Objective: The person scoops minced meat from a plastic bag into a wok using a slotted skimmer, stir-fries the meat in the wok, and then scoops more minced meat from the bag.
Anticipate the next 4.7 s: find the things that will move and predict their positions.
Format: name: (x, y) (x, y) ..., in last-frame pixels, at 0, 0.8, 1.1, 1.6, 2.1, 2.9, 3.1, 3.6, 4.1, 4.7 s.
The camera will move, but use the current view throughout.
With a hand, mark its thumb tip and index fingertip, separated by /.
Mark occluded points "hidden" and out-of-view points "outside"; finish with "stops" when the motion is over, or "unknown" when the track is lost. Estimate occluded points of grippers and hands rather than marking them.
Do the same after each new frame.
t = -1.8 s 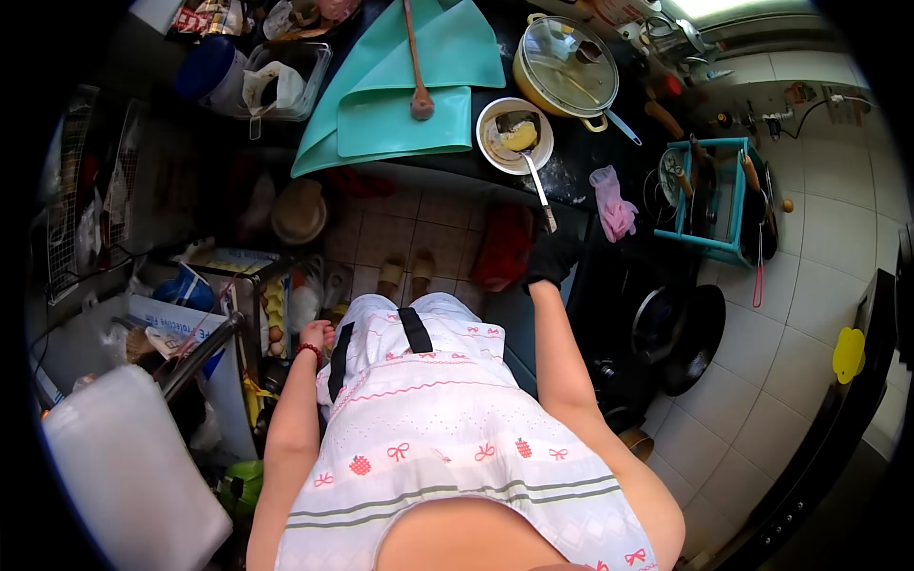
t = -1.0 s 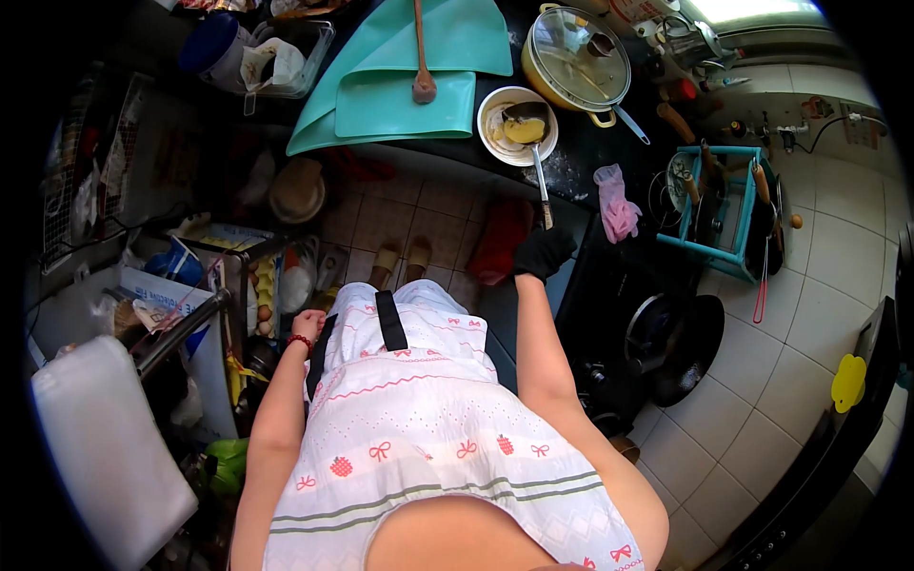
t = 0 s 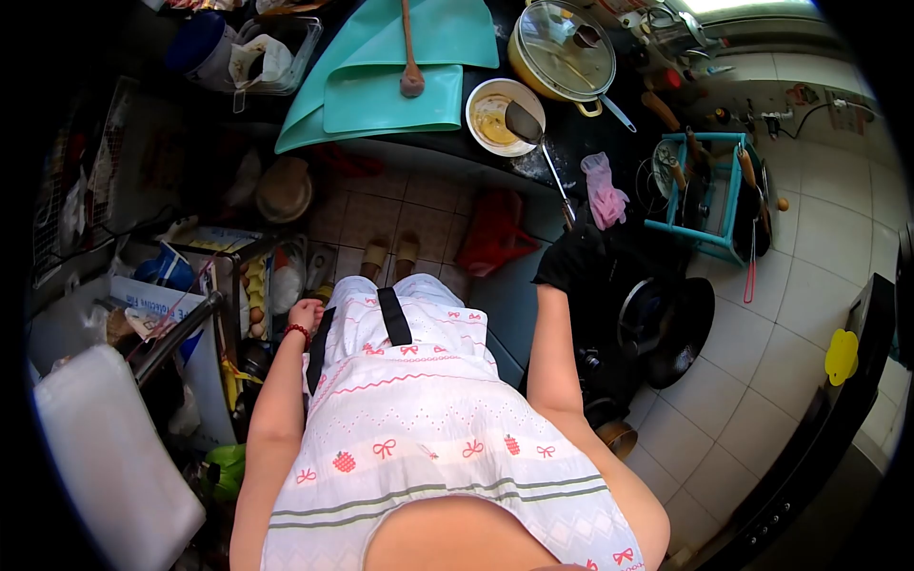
long-handled metal spatula: (550, 167) (538, 171) (555, 197) (683, 400) (653, 387) (672, 364) (667, 375) (644, 385) (652, 372) (652, 372)
left hand: (312, 300)/(320, 302) (310, 275)/(319, 277) (311, 296)/(319, 297) (342, 362)/(349, 361) (311, 400)/(317, 396) (302, 417)/(308, 410) (303, 410)/(309, 404) (305, 399)/(311, 395) (318, 380)/(312, 379) (303, 416)/(307, 408)
right hand: (576, 230)/(579, 227) (520, 231)/(531, 229) (536, 291)/(527, 291) (652, 452)/(660, 445) (641, 446)/(650, 438) (655, 392)/(675, 381) (652, 409)/(667, 400) (630, 419)/(639, 412) (507, 471)/(528, 462) (593, 363)/(615, 361)

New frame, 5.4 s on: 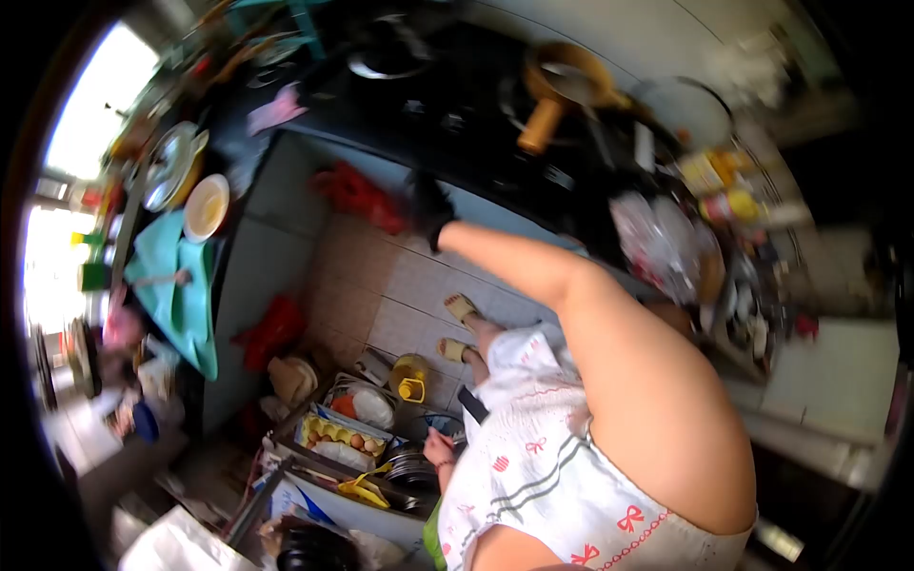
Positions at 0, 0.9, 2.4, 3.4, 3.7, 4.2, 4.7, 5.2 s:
round clear plastic lid: (674, 228) (676, 226) (381, 291) (201, 212) stops
left hand: (430, 427)/(444, 438) (635, 267)/(634, 252) (444, 420)/(438, 404) (330, 406)/(325, 395) (336, 414)/(330, 404) (420, 384)/(429, 398) (610, 306)/(606, 296) (673, 231)/(656, 231)
right hand: (400, 203)/(406, 177) (699, 244)/(698, 252) (433, 293)/(424, 297) (222, 217)/(202, 218) (222, 208)/(203, 193) (437, 339)/(411, 319) (665, 283)/(666, 271) (683, 262)/(695, 249)

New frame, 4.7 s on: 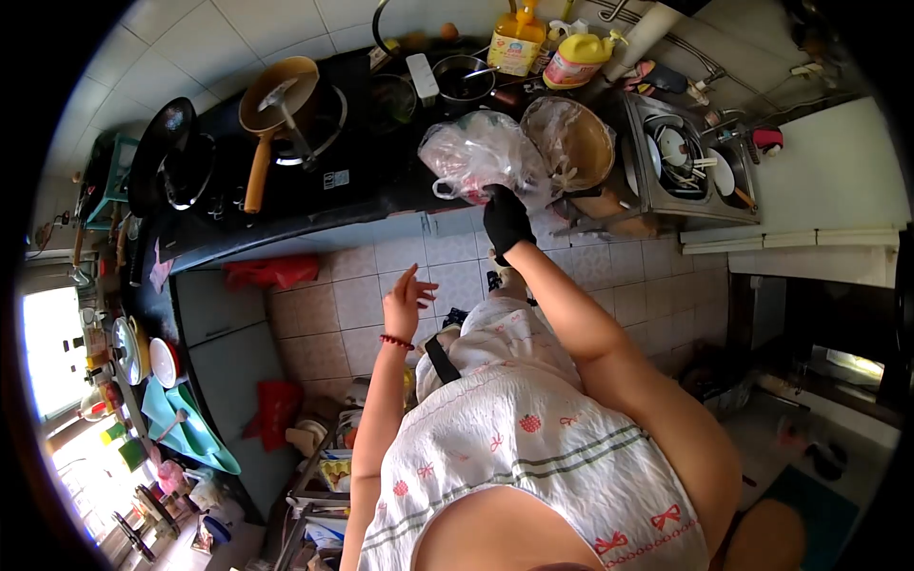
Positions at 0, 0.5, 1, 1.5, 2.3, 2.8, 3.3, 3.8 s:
clear plastic bag with red print: (483, 157) (481, 145) (501, 117) (525, 62) (538, 40) (490, 112) (479, 104) (498, 140)
white plastic bag of minced meat: (478, 154) (478, 154) (498, 126) (506, 108) (563, 111) (472, 139) (476, 123) (486, 159)
left hand: (414, 277)/(416, 264) (482, 138)/(466, 150) (455, 116)/(461, 119) (405, 116)/(422, 104) (510, 198)/(466, 86) (447, 147)/(441, 135) (541, 144)/(525, 122) (425, 192)/(431, 185)
right hand: (493, 202)/(490, 188) (508, 164)/(520, 139) (555, 91)/(549, 101) (594, 21)/(562, 50) (617, 6)/(587, 28) (505, 89)/(500, 106) (494, 108)/(485, 120) (516, 16)/(505, 65)

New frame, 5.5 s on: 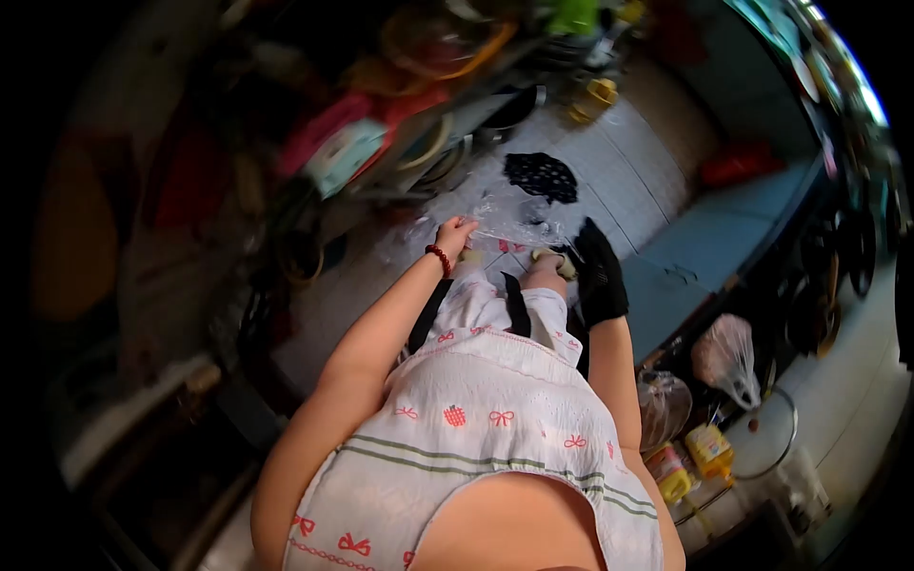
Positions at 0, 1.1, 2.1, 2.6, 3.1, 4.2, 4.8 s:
long-handled metal spatula: hidden hidden (903, 279) (871, 243) (888, 253) (853, 422) (795, 443)
clear plastic bag with red print: (500, 228) (402, 242) stops
white plastic bag of minced meat: (724, 357) (724, 357) (724, 357) (724, 357) (724, 357) (724, 357) (746, 365)
left hand: (475, 223)/(472, 225) (302, 237)/(291, 239) (724, 185)/(718, 177) (744, 91)/(737, 87) (760, 101)/(755, 100) (780, 299)/(782, 300) (795, 360)/(789, 358)
right hand: (593, 252)/(591, 231) (433, 253)/(421, 248) (863, 265)/(865, 269) (860, 247)/(859, 254) (874, 252)/(873, 262) (818, 418)/(823, 407) (754, 436)/(749, 426)

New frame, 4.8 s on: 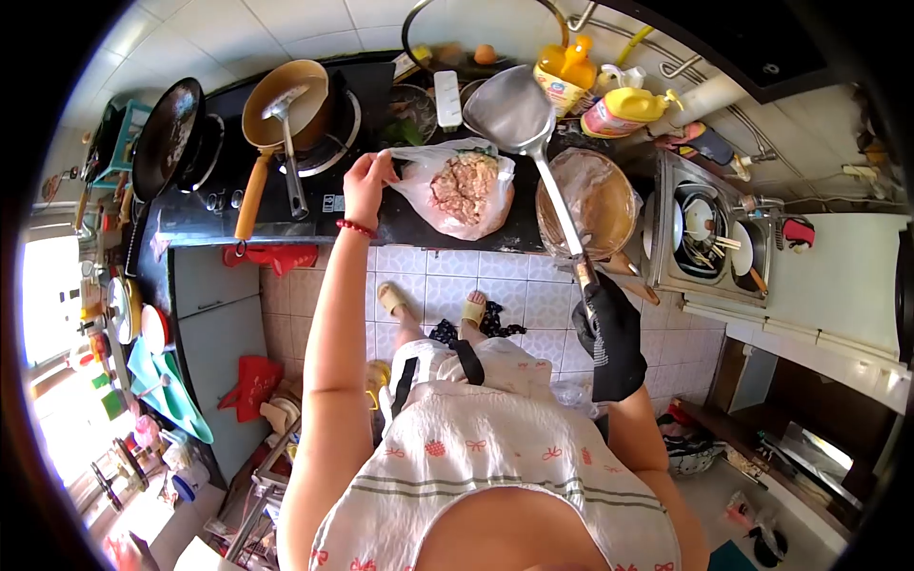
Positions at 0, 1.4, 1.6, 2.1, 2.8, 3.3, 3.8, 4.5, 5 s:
long-handled metal spatula: (547, 178) (535, 169) (547, 179) (532, 179) (526, 188) (524, 209) (499, 216) (493, 215) (509, 208)
white plastic bag of minced meat: (460, 188) (459, 193) (457, 195) (450, 190) (469, 197) (475, 198) (469, 199) (441, 197) (444, 197)
scoop of minced meat: hidden hidden hidden hidden hidden hidden hidden (445, 198) (472, 189)
left hand: (387, 153)/(395, 162) (415, 188)/(400, 188) (404, 175)/(399, 172) (403, 164)/(408, 171) (448, 190)/(453, 181) (490, 211)/(488, 206) (474, 211)/(477, 211) (402, 170)/(403, 172) (411, 174)/(397, 174)
right hand: (594, 284)/(581, 287) (546, 195)/(557, 200) (553, 204)/(562, 207) (541, 210)/(549, 209) (526, 226)/(538, 222) (534, 247)/(535, 246) (513, 259)/(515, 260) (512, 264)/(518, 265) (533, 255)/(542, 256)

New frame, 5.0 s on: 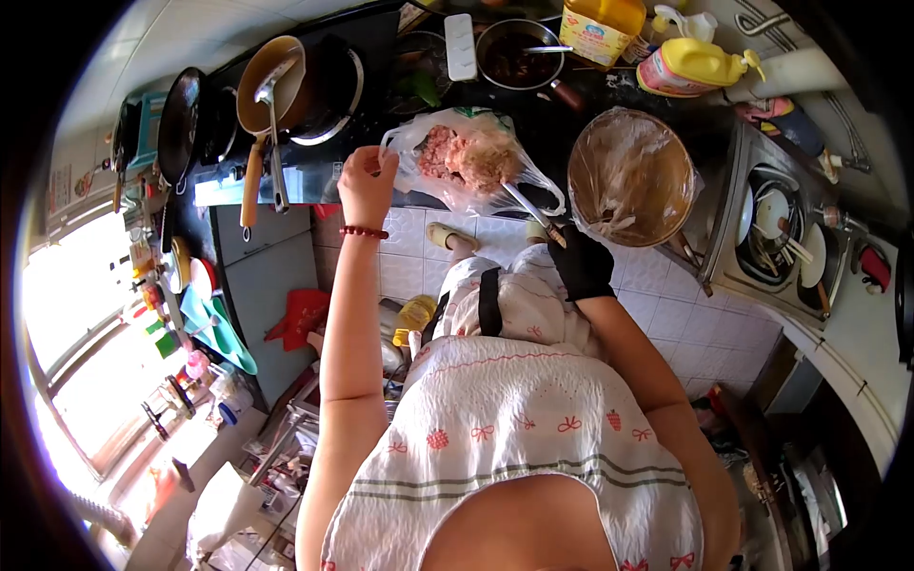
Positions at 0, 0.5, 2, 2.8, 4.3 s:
long-handled metal spatula: (513, 191) (504, 200) (138, 189) (166, 167) (152, 173)
white plastic bag of minced meat: (460, 160) (448, 165) (413, 188) stops
scoop of minced meat: (484, 157) (464, 166) (122, 205) (162, 185) (158, 187)
left hand: (393, 155)/(380, 154) (381, 175)/(375, 165) (275, 347)/(276, 324) (250, 346)/(255, 329) (260, 346)/(267, 331)
right hand: (551, 240)/(563, 240) (546, 245)/(567, 242) (150, 192)/(163, 163) (176, 166)/(181, 152) (161, 167)/(167, 153)

